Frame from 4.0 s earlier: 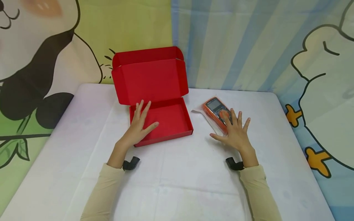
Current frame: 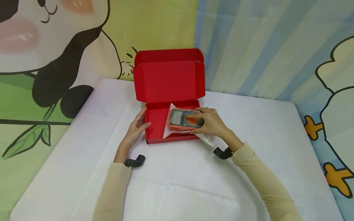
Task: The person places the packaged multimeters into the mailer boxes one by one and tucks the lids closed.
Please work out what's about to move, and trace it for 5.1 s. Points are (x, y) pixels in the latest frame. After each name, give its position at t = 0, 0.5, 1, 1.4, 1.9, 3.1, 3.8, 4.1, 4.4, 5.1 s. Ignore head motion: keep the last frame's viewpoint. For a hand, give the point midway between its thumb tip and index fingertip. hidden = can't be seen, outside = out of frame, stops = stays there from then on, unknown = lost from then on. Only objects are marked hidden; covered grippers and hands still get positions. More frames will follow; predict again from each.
bagged orange multimeter: (187, 120) (177, 120) (174, 120) (174, 119) (174, 119) stops
left hand: (146, 115) (147, 115) (146, 116) (146, 115) (146, 116) (136, 86) (139, 82) (141, 86) (142, 89) (142, 93)
right hand: (188, 125) (178, 123) (173, 121) (172, 120) (173, 121) (196, 83) (205, 77) (205, 79) stops

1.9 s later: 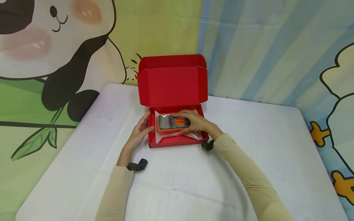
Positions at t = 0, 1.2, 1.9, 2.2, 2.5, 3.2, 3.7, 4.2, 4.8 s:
bagged orange multimeter: (176, 123) (185, 128) stops
red mailer box: (175, 109) (175, 109) (176, 109) (176, 108) (176, 109) (176, 110) (176, 111) (176, 114) (177, 117)
left hand: (149, 120) (139, 90) (142, 87) (144, 90) (145, 93) (145, 97) (145, 100) (142, 100) (140, 99)
right hand: (175, 125) (198, 87) (207, 82) (207, 83) (207, 84) (209, 85) (210, 89) (211, 95) (214, 96)

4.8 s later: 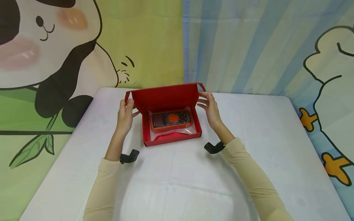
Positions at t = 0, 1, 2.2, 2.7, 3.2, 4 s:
red mailer box: (169, 114) (168, 117) (170, 121) stops
left hand: (131, 99) (130, 103) (135, 112) (134, 119) (136, 124) (137, 134)
right hand: (202, 91) (198, 95) (196, 104) (196, 109) (197, 115) (198, 123)

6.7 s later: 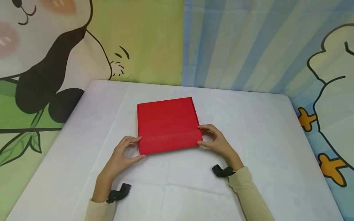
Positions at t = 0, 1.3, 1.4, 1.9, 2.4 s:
left hand: (141, 149) (141, 148) (141, 148) (144, 144) (145, 142)

